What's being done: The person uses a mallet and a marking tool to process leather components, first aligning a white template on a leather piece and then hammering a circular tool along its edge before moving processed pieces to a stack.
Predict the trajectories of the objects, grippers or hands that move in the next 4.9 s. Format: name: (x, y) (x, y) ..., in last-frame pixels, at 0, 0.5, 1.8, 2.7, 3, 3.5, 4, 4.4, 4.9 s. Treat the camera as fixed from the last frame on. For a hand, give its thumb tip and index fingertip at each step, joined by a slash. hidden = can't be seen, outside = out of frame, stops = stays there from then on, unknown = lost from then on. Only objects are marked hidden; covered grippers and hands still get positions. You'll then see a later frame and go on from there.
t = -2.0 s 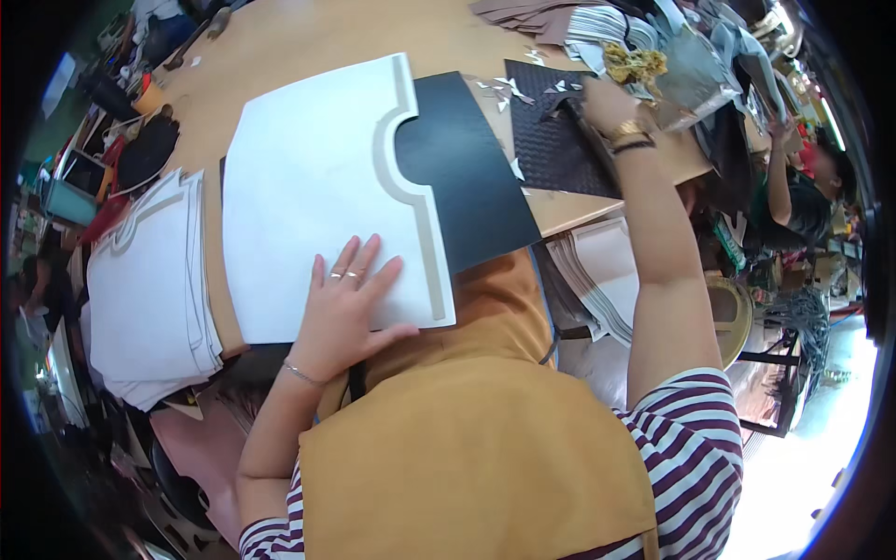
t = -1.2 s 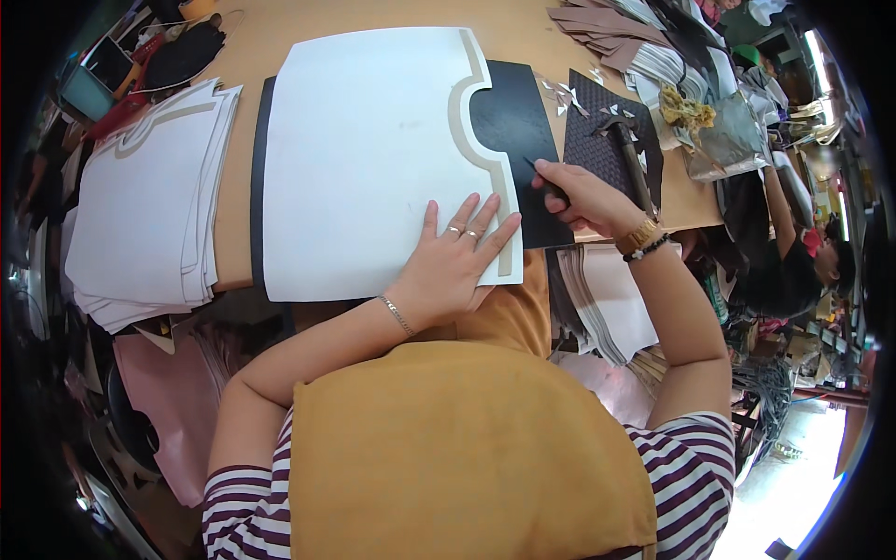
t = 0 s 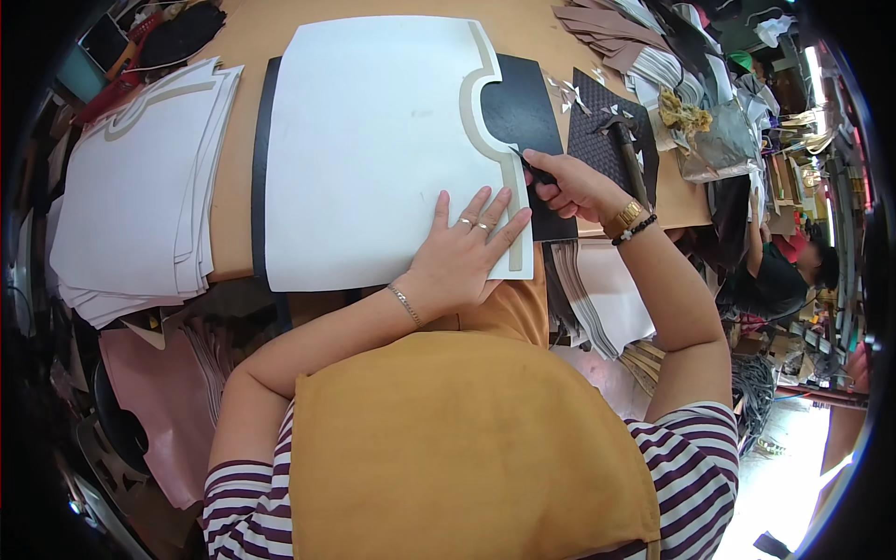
white leather panel with curved notch: (385, 154) (385, 153) (384, 151) (415, 169) (402, 185) stops
black thread snips: (533, 167) (531, 162) (529, 163) (588, 110) (508, 106) (482, 108) (463, 99) (463, 95) (459, 92)
left hand: (503, 269)/(528, 211) (505, 273)/(527, 213) (504, 271)/(526, 212) (453, 267)/(412, 203) (413, 98)/(408, 58) (416, 85)/(412, 72) (428, 78)/(422, 85) (431, 78)/(426, 85) (435, 84)/(433, 91)
right hand: (526, 152)/(529, 184) (522, 146)/(527, 175) (517, 142)/(517, 171) (576, 108)/(590, 104) (495, 103)/(487, 103) (481, 106)/(470, 118) (461, 83)/(456, 113) (461, 79)/(461, 109) (458, 77)/(448, 107)

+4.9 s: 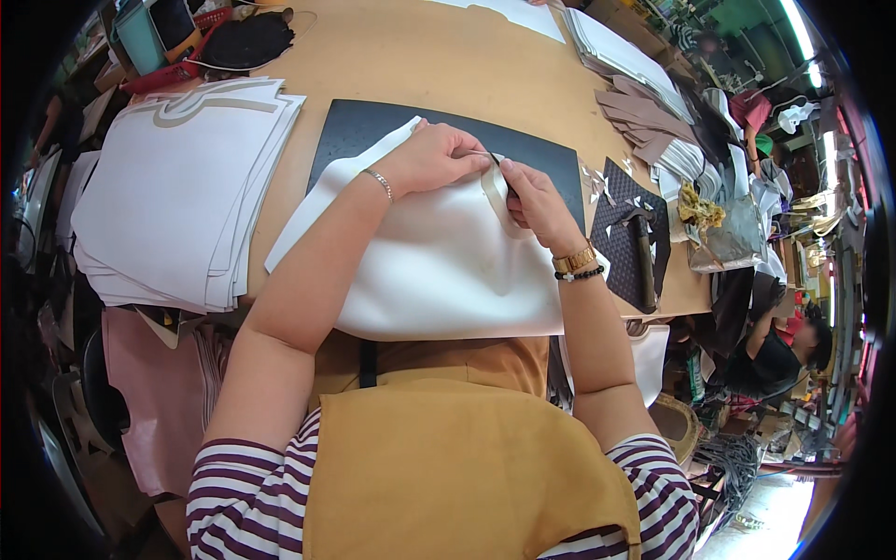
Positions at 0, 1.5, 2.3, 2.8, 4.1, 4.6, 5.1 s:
white leather panel with curved notch: (435, 248) (442, 211) (428, 219) stops
black thread snips: (504, 174) (566, 267) (546, 267) stops
left hand: (485, 164)/(480, 168) (464, 313)/(494, 254) (466, 346)/(504, 307) (471, 348)/(506, 309) (469, 345)/(510, 312) unknown
right hand: (506, 160)/(492, 186) (565, 273)/(549, 271) (537, 254)/(544, 281) (537, 254)/(549, 280) (540, 255)/(544, 284) (544, 249)/(553, 278) (540, 254)/(554, 281)

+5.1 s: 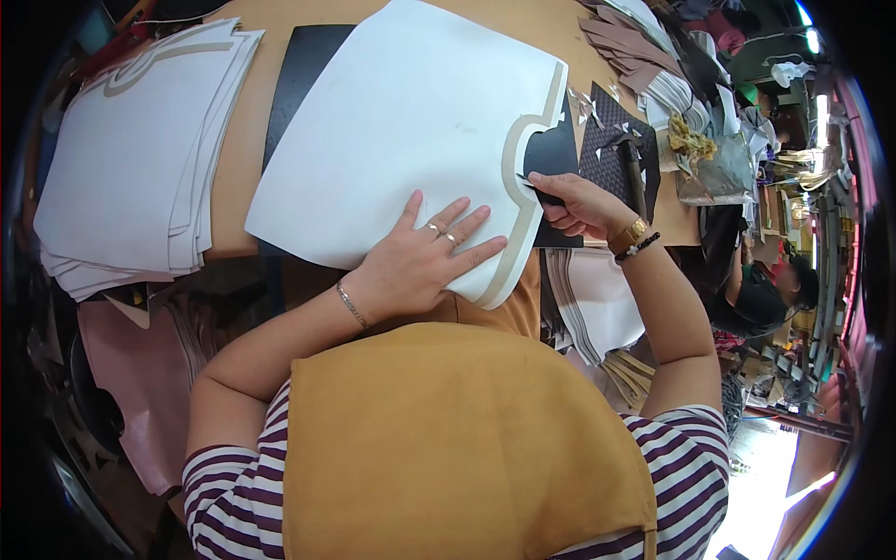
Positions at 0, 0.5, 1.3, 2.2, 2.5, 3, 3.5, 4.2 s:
white leather panel with curved notch: (407, 147) (398, 136) (382, 151) (370, 175) stops
black thread snips: (543, 192) (559, 199) (487, 275) (466, 273) (457, 267) (463, 277) (459, 262) (482, 268)
left hand: (452, 273)/(501, 239) (354, 250)/(393, 210) (403, 283)/(441, 248) (390, 294)/(426, 260) (390, 298)/(426, 264) (386, 300)/(421, 269) (387, 302)/(418, 271) (362, 299)/(400, 270)
right hand: (530, 175)/(547, 204) (562, 173)/(531, 189) (488, 251)/(462, 277) (463, 247)/(450, 283) (454, 241)/(442, 277) (459, 249)/(447, 284) (459, 239)/(447, 274) (481, 244)/(468, 276)

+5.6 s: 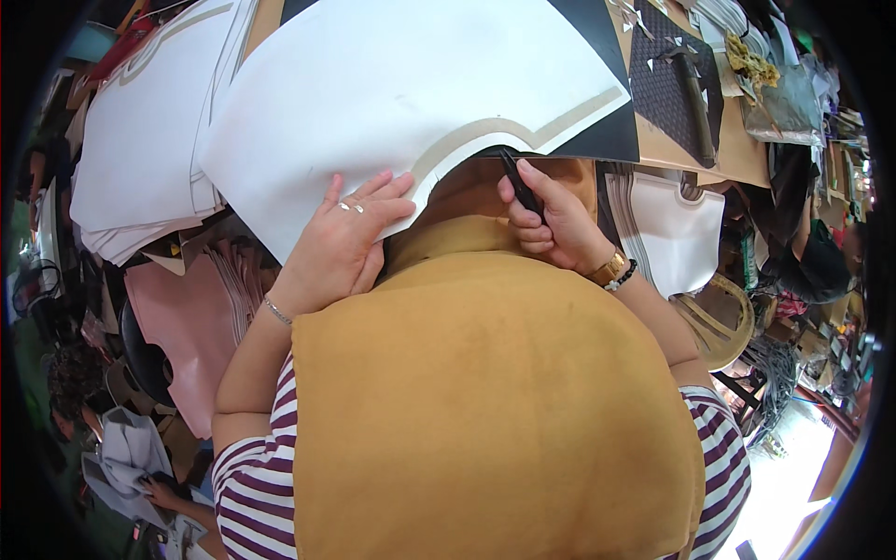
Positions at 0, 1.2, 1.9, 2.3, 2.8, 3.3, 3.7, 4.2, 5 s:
white leather panel with curved notch: hidden (420, 91) (448, 55) (461, 58) (454, 61) (456, 90) (460, 91) stops
black thread snips: (519, 183) (526, 178) (675, 76) stops
claw hammer: (693, 101) (693, 101) (693, 101) (693, 101) (693, 101) (693, 101) (693, 101) (693, 101) outside
right hand: (523, 162)/(507, 197) (526, 160)/(512, 195) (578, 72)/(593, 51) (527, 77)/(541, 31) (526, 82)/(533, 30) outside outside (586, 1)/outside outside/(658, 0)

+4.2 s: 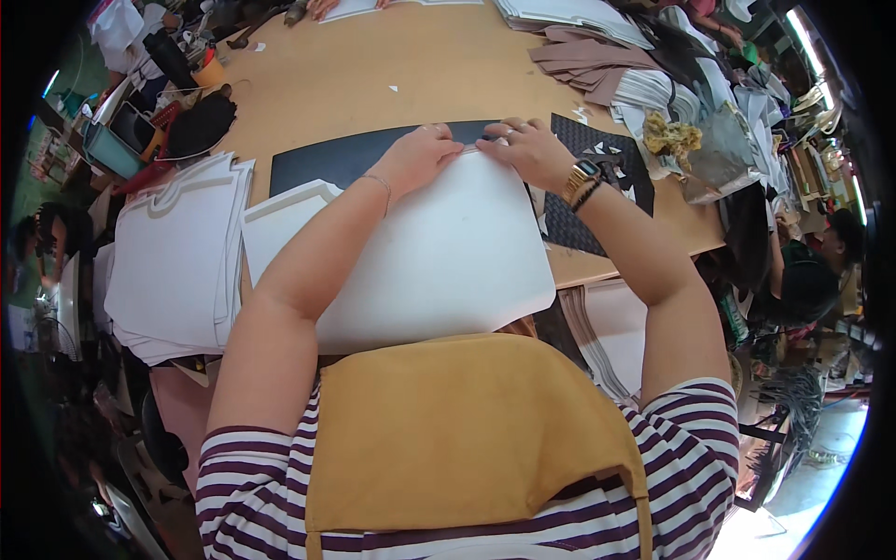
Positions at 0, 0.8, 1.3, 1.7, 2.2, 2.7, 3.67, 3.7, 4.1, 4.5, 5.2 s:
white leather panel with curved notch: (413, 255) (416, 253) (409, 256) (405, 258) (395, 262) (397, 260) (398, 271) stops
claw hammer: (610, 171) (562, 111) (486, 142) (464, 146) (435, 146) (443, 160) (455, 170) (455, 170) (442, 165) (433, 170) (430, 180)
left hand: (451, 158)/(456, 151) (436, 158)/(442, 152) (422, 161)/(426, 156) (423, 168)/(423, 161) (399, 199)/(381, 181) (402, 201)/(380, 195) (414, 187)/(406, 179) (414, 188)/(408, 180) (411, 186)/(411, 191) (415, 185)/(412, 182) (404, 195)/(399, 194)
right hand: (503, 146)/(486, 141) (555, 123)/(567, 119) (490, 151)/(504, 147) (476, 157)/(492, 153) (444, 156)/(461, 150) (455, 172)/(472, 163) (468, 186)/(484, 183) (467, 187)/(483, 183) (456, 179)/(470, 171) (450, 182)/(465, 172) (450, 187)/(466, 179)

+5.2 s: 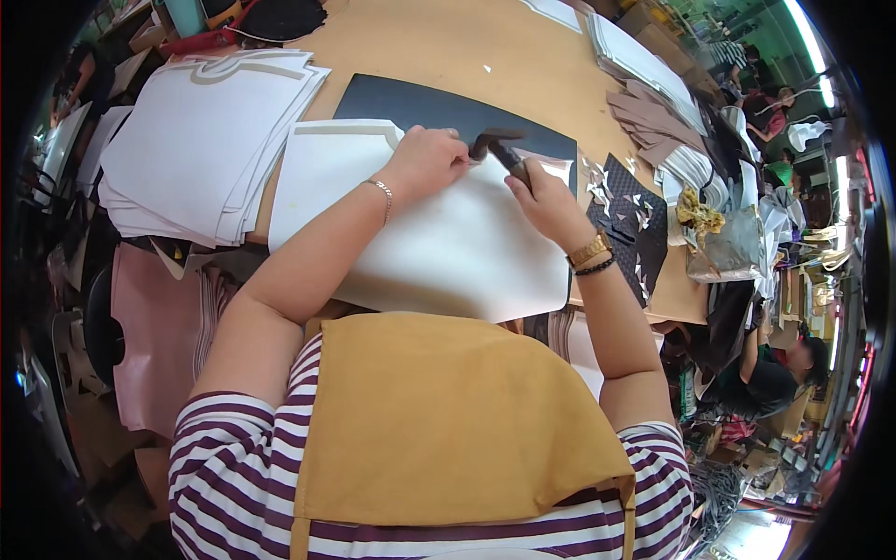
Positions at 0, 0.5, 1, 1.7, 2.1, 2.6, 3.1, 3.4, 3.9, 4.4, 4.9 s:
white leather panel with curved notch: (423, 234) (422, 234) (426, 233) (474, 207) (478, 211) (473, 215) (467, 219) stops
claw hammer: (508, 160) (509, 152) (507, 152) (514, 147) (505, 139) (494, 158) (486, 150) (481, 164) (475, 160) (472, 165) (460, 162)
left hand: (463, 166)/(457, 162) (447, 170)/(443, 168) (435, 171)/(431, 168) (471, 150)/(458, 140) (453, 163)/(446, 157) (445, 168)/(439, 156) (429, 171)/(429, 170) (432, 172)/(428, 167) (418, 174)/(418, 169) (408, 171)/(408, 164) (400, 185)/(401, 161)
right hand: (511, 175)/(525, 175) (505, 176)/(520, 174) (506, 173)/(521, 173) (511, 164)/(523, 169) (499, 160)/(511, 160) (492, 178)/(506, 175) (483, 174)/(502, 172) (482, 185)/(499, 181) (477, 181)/(497, 180) (476, 191)/(495, 190) (462, 186)/(482, 186)

